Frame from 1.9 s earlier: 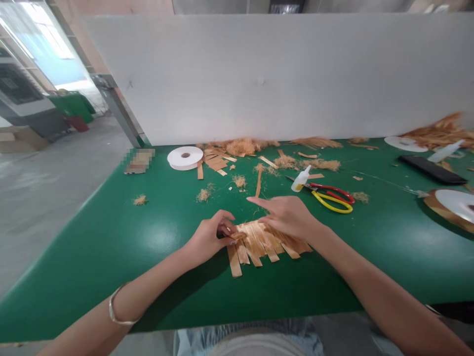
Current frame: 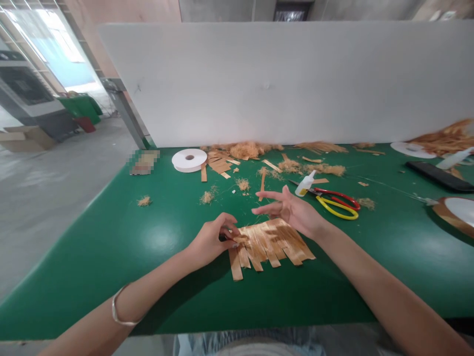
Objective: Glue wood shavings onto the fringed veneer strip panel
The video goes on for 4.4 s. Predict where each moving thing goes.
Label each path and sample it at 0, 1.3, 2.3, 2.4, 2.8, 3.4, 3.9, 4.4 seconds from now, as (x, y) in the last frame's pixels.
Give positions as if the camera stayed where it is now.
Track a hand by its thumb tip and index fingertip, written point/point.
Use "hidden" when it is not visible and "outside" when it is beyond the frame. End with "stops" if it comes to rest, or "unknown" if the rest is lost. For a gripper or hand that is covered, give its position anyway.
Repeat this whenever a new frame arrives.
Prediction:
left hand: (237, 244)/(235, 226) (237, 241)/(232, 224) (235, 234)/(229, 221) (234, 234)/(228, 221) (232, 233)/(227, 221) (232, 234)/(228, 226) (232, 253)/(237, 217) (238, 253)/(239, 215)
right hand: (280, 187)/(256, 196) (264, 217)/(262, 216) (251, 212)/(236, 206) (251, 214)/(238, 202) (274, 156)/(251, 164) (274, 199)/(264, 190) (242, 194)/(225, 204) (242, 220)/(236, 211)

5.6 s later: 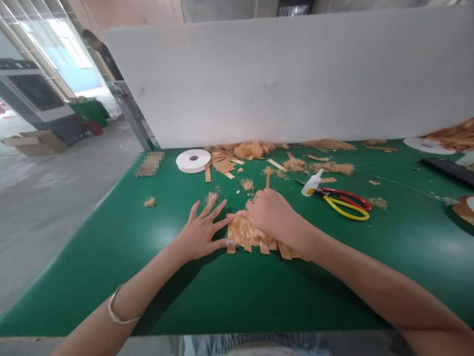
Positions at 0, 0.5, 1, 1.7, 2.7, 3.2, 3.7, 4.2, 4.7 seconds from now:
fringed tan strip panel: (261, 238) (266, 245) (262, 235) (265, 234) (264, 240) (257, 244) (264, 239) (266, 250) (267, 237)
right hand: (237, 213)/(256, 218) (230, 221)/(242, 256) (260, 205)/(258, 215) (246, 197)/(246, 224) (233, 213)/(227, 196) (236, 229)/(247, 233) (245, 213)/(236, 210) (227, 234)/(236, 249) (242, 212)/(248, 209)

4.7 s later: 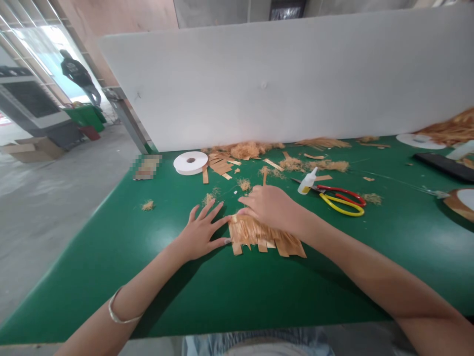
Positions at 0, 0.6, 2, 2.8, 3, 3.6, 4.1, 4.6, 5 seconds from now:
fringed tan strip panel: (264, 236) (266, 246) hidden hidden (266, 232) (266, 233) (266, 233) (260, 264) (277, 257)
right hand: (239, 212)/(245, 209) (237, 243)/(242, 260) (250, 175)/(262, 196) (261, 184)/(272, 192) (253, 173)/(266, 198) (244, 204)/(264, 212) (241, 194)/(246, 213) (225, 244)/(244, 264) (230, 208)/(239, 227)

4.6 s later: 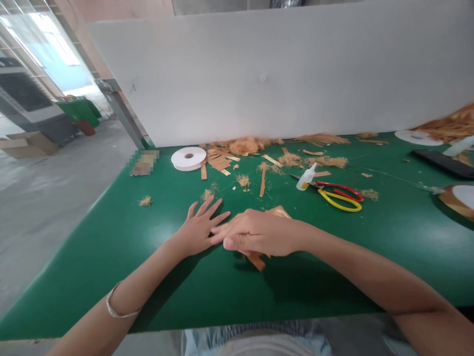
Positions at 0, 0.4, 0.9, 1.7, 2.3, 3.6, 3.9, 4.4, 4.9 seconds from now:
fringed tan strip panel: (258, 259) (275, 252) (258, 235) (252, 234) (247, 234) (247, 233) (246, 234) (245, 238) (242, 239)
red and yellow handled scissors: (332, 194) (332, 194) (332, 194) (332, 194) (330, 192) (348, 177) (309, 177) (232, 183) (214, 187)
left hand: (226, 235)/(229, 214) (228, 235)/(229, 210) (213, 208)/(215, 189) (216, 211)/(218, 217) (215, 211)/(218, 216) (213, 211)/(219, 215) (212, 210)/(217, 214) (225, 222)/(228, 230) (222, 223)/(225, 228)
right hand: (222, 240)/(242, 259) (228, 203)/(237, 223) (226, 206)/(213, 205) (341, 178)/(335, 180) (338, 197)/(339, 195) (329, 193)/(335, 183) (297, 195)/(307, 176) (222, 195)/(229, 185) (206, 198)/(212, 188)

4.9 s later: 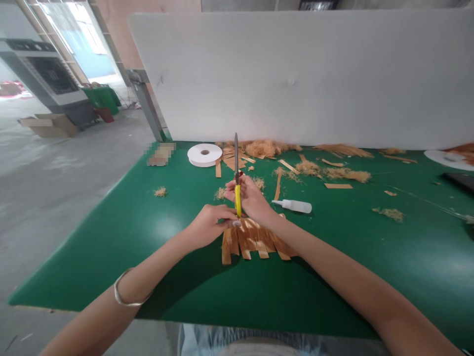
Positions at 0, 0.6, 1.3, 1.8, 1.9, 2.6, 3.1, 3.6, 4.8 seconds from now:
red and yellow handled scissors: (238, 184) (245, 179) (273, 211) (263, 216) (263, 216) (261, 217) (288, 184) (279, 172) (279, 172)
left hand: (240, 222)/(241, 227) (236, 215)/(238, 219) (224, 198)/(225, 202) (227, 200)/(227, 204) (227, 200)/(226, 204) (227, 200)/(227, 203) (240, 186)/(239, 193) (238, 189)/(236, 194) (284, 136)/(272, 157)
right hand: (226, 195)/(231, 185) (235, 191)/(239, 178) (283, 216)/(273, 206) (270, 220)/(263, 212) (270, 219)/(263, 212) (268, 220)/(262, 213) (291, 189)/(289, 186) (271, 156)/(271, 162) (269, 170)/(260, 162)

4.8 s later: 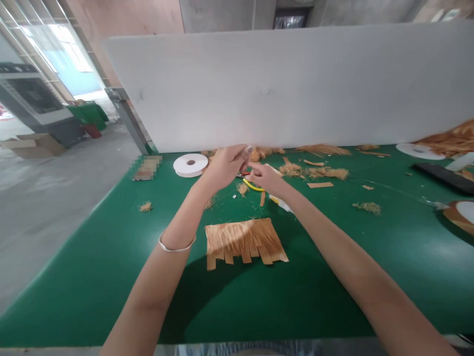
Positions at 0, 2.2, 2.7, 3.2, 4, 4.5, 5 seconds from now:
fringed tan strip panel: (244, 241) (244, 241) (244, 241) (244, 241) (244, 241) (249, 247) (267, 218)
left hand: (252, 147)/(245, 167) (235, 176)/(234, 168) (220, 207)/(218, 207) (207, 217)/(210, 210) (203, 214)/(204, 200) (225, 238)/(215, 234) (246, 197)/(245, 194)
right hand: (248, 177)/(240, 170) (387, 156)/(388, 159) (350, 168)/(344, 159) (244, 233)/(235, 219) (243, 233)/(236, 224) (258, 237)/(265, 232) (263, 192)/(261, 178)

